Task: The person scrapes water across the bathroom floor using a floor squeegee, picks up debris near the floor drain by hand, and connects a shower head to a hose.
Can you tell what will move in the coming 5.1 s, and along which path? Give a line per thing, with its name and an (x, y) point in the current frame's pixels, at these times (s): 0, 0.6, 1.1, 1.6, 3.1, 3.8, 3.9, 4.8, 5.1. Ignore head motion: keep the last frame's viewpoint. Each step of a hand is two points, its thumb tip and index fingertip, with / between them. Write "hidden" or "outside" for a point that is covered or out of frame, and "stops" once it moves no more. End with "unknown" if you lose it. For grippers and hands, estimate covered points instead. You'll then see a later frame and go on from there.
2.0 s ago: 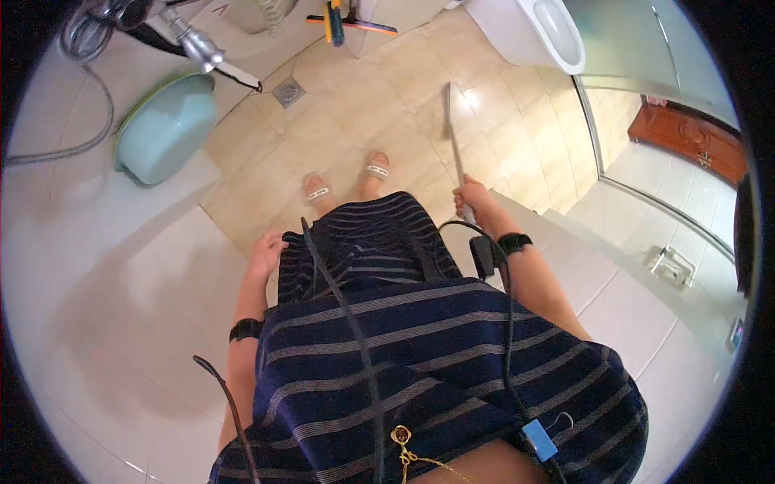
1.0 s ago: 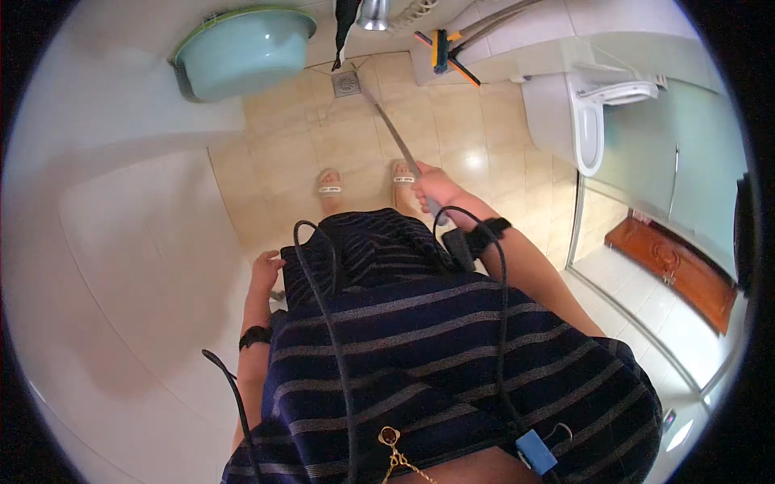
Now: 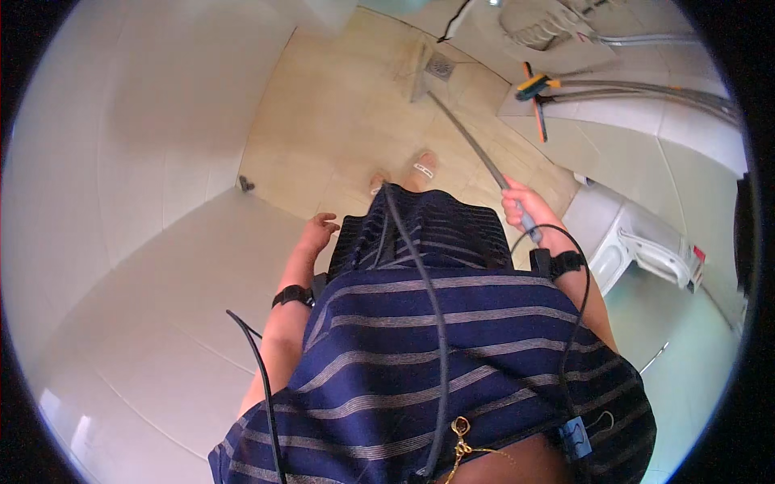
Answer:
floor squeegee with metal pole and gray grip: (473, 144) (421, 150) (334, 181) (300, 199) (268, 170) (265, 193) (259, 193) (275, 187) (267, 158)
left hand: (335, 222)/(335, 213) (332, 246)/(329, 239) (353, 185)/(357, 183) (325, 202)/(326, 200) (292, 162)/(294, 167) (282, 223)/(272, 208) (275, 225)/(265, 210) (295, 230)/(281, 210) (285, 191)/(271, 175)
right hand: (504, 186)/(499, 171) (472, 161)/(466, 153) (366, 205)/(367, 187) (426, 169)/(427, 152) (438, 113)/(441, 104) (418, 118)/(420, 110) (417, 114)/(419, 107) unknown

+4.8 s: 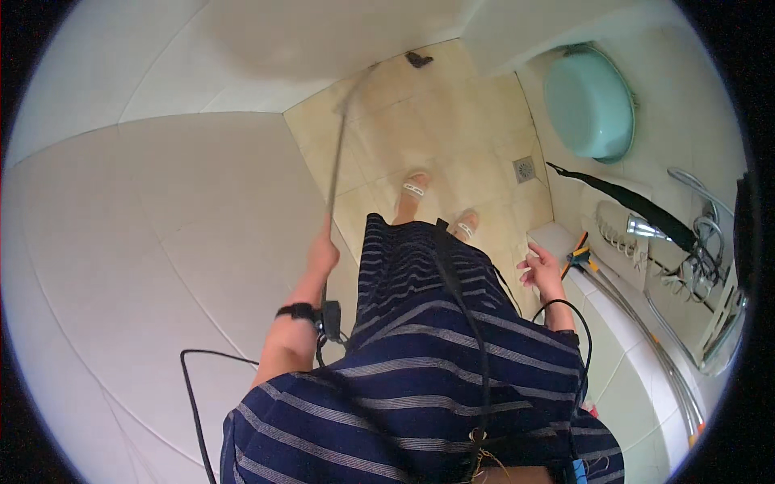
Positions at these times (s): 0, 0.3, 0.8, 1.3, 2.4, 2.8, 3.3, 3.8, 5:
floor squeegee with metal pole and gray grip: (334, 181) (347, 146) (451, 224) (389, 238) (451, 264) (538, 261) (539, 217) (555, 257) (550, 308)
left hand: (327, 240)/(325, 209) (341, 194)/(336, 165) (433, 264)/(433, 233) (416, 257)/(413, 256) (469, 278)/(464, 276) (540, 302)/(537, 299) (540, 236)/(531, 227) (547, 294)/(539, 292) (524, 207)/(518, 193)

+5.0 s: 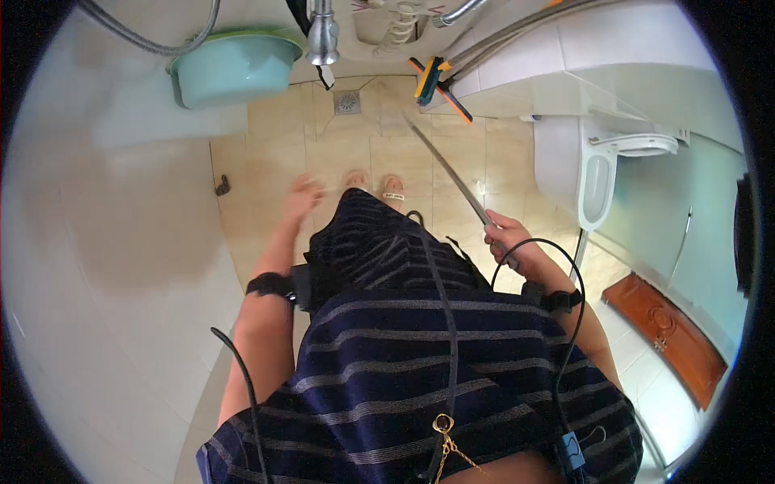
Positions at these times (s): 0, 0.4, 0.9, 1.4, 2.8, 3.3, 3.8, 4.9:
floor squeegee with metal pole and gray grip: (455, 179) (413, 156) (365, 188) (376, 181) (357, 203) (358, 217) (349, 217) (699, 101)
left hand: (321, 182)/(316, 174) (239, 249)/(241, 243) (180, 206)/(183, 199) (170, 220)/(172, 212) (178, 224)/(179, 216) (180, 223)/(184, 213) (217, 166)/(224, 148) unknown
right hand: (486, 227)/(481, 210) (409, 177)/(409, 174) (394, 247)/(388, 214) (405, 241)/(401, 213) (362, 268)/(368, 244) (373, 288)/(373, 261) (366, 281)/(362, 267) (564, 287)/(566, 270)

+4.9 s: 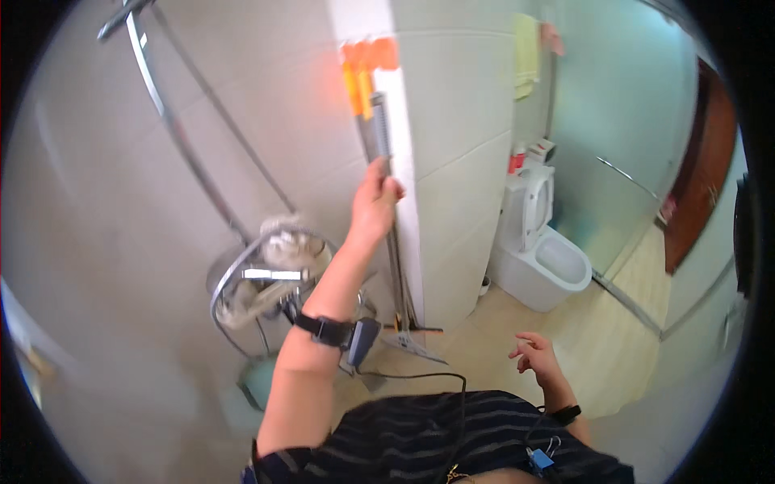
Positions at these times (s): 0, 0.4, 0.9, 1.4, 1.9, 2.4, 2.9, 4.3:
floor squeegee with metal pole and gray grip: (392, 242) (423, 308) (470, 335) (448, 303) (376, 261) (391, 295) (414, 345) (353, 408)
flexible metal shower hose: (257, 242) (257, 242) (257, 242) (261, 254) (302, 297) (385, 347) (406, 338) (352, 388)
left hand: (397, 179)/(394, 159) (443, 252)/(440, 239) (293, 322)/(292, 315) (227, 279)/(220, 266) (248, 306)/(241, 297) (324, 360)/(323, 348) (373, 301)/(392, 305) (257, 443)/(243, 429)
right hand: (520, 340)/(517, 333) (485, 304)/(481, 281) (476, 318)/(476, 320) (433, 288)/(433, 286) (356, 265)/(355, 248) (385, 283)/(378, 276) (397, 352)/(394, 354) (324, 386)/(310, 374)

